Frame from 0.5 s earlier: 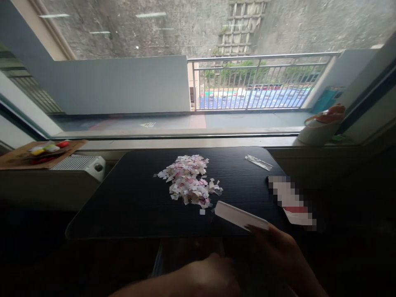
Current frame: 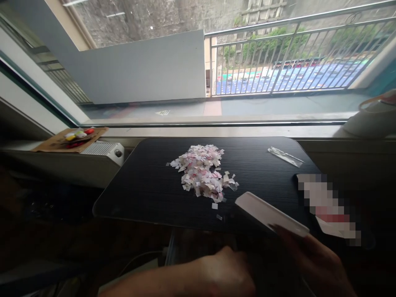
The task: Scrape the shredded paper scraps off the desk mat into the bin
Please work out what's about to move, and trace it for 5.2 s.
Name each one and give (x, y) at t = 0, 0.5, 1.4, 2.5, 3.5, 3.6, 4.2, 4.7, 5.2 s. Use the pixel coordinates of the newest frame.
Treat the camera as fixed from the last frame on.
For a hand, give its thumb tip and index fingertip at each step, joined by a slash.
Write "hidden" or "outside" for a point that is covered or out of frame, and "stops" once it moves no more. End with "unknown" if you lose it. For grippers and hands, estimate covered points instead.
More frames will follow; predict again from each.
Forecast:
pale pink flat plastic scraper: (271, 215) (257, 221) (247, 218) (263, 222) (253, 202) (250, 201) (250, 215) (244, 220) (254, 211)
clear plastic bin: (201, 256) (201, 257) (201, 256) (191, 261) (194, 260) stops
left hand: outside outside outside (229, 294)/(224, 296) outside outside outside (232, 296)/outside outside
right hand: (276, 232)/(272, 226) (262, 235)/(259, 233) (256, 229)/(253, 225) (277, 229)/(269, 229) (260, 211)/(256, 209) (259, 212)/(255, 209) (260, 225)/(254, 223) (251, 232)/(247, 228) (262, 222)/(260, 218)

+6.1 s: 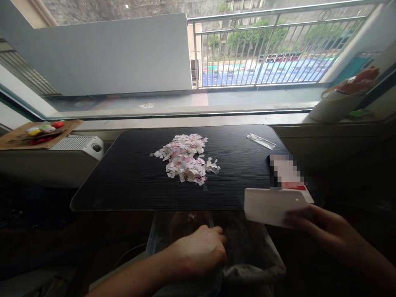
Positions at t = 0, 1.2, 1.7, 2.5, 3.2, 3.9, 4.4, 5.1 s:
pale pink flat plastic scraper: (276, 207) (233, 181) (236, 180) (230, 192) (228, 204) (235, 191) (249, 185) (242, 195)
clear plastic bin: (181, 243) (185, 238) (185, 238) (187, 238) (179, 245) (177, 241) (171, 249) (163, 246)
left hand: (217, 262)/(212, 269) (221, 270)/(216, 269) (219, 269)/(214, 270) (221, 266)/(216, 269) (213, 265)/(205, 273) (207, 272)/(203, 275) (205, 277)/(199, 282) (203, 275)/(196, 276)
right hand: (289, 214)/(286, 214) (240, 190)/(236, 188) (242, 189)/(238, 186) (236, 198)/(232, 197) (235, 212)/(231, 210) (242, 199)/(238, 197) (256, 195)/(251, 191) (250, 198)/(246, 199)

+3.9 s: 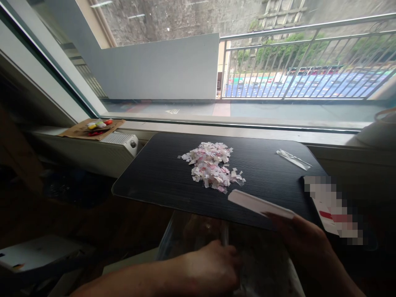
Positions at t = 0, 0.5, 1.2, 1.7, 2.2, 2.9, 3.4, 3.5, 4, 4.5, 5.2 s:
pale pink flat plastic scraper: (261, 206) (278, 203) (269, 212) (251, 190) (242, 190) (251, 198) (259, 200) (252, 204) (259, 205) (261, 205) (262, 211)
clear plastic bin: (195, 245) (188, 251) (180, 246) (188, 248) (196, 247) (198, 247) stops
left hand: (223, 286)/(220, 288) (220, 292)/(215, 294) (218, 289)/(211, 287) (227, 293)/(220, 290) (238, 291)/(233, 291) (239, 292)/(237, 290) outside/(235, 294) (240, 294)/(235, 293) (239, 294)/(232, 293) outside/(233, 296) (235, 294)/(231, 294)
right hand: (269, 216)/(264, 214) (286, 216)/(279, 211) (280, 218)/(272, 218) (259, 198)/(253, 196) (254, 199)/(247, 197) (262, 209)/(255, 205) (266, 213)/(262, 211) (262, 214)/(259, 213) (266, 218)/(263, 216) (267, 217)/(263, 214) (265, 224)/(264, 221)

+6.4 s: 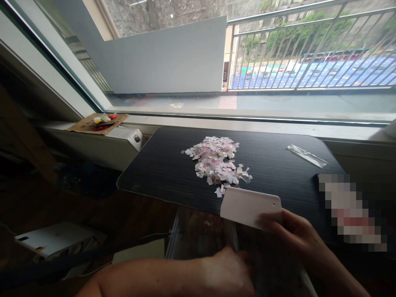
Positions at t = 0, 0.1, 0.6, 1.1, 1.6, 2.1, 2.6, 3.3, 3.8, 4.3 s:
pale pink flat plastic scraper: (251, 209) (253, 201) (247, 190) (257, 193) (265, 195) (243, 193) (236, 189) (243, 199) (234, 196) (234, 194)
clear plastic bin: (203, 245) (202, 245) (201, 244) (200, 244) (191, 244) (189, 242) (190, 237) hidden hidden (188, 231)
left hand: (240, 292)/(233, 291) (239, 292)/(233, 292) (241, 293)/(235, 291) (237, 294)/(232, 291) (220, 286)/(216, 287) (225, 286)/(219, 285) (224, 282)/(221, 277) unknown
right hand: (260, 216)/(255, 216) (261, 209)/(257, 208) (257, 203)/(252, 201) (264, 202)/(261, 203) (272, 205)/(269, 204) (253, 200)/(250, 202) (253, 195)/(247, 198) (255, 200)/(249, 204) (247, 199)/(240, 205) (251, 198)/(246, 204)

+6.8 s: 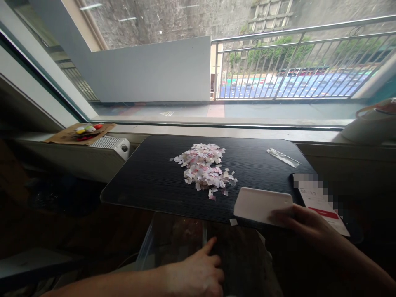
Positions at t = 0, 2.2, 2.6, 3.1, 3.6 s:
pale pink flat plastic scraper: (263, 206) (240, 210) (236, 211) (242, 221) (236, 221)
clear plastic bin: (174, 250) (193, 247) stops
left hand: (213, 296)/(206, 296) (235, 267)/(245, 280) unknown
right hand: (276, 217)/(269, 219) (246, 224)/(240, 221) (242, 227)/(236, 224) (251, 236)/(246, 232) (249, 230)/(241, 227)

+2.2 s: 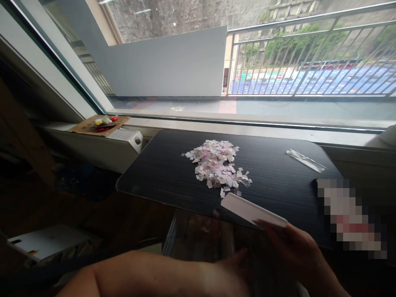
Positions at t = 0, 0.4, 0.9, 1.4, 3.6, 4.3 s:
pale pink flat plastic scraper: (254, 213) (250, 213) (256, 224) (250, 224) (258, 205) (262, 197)
clear plastic bin: (200, 243) (200, 244) (200, 244) (200, 245) (197, 244) (186, 245)
right hand: (261, 228)/(253, 224) (257, 231)/(249, 226) (266, 241)/(260, 236) (264, 234)/(255, 230) (265, 223)/(258, 217) (268, 208)/(260, 203)

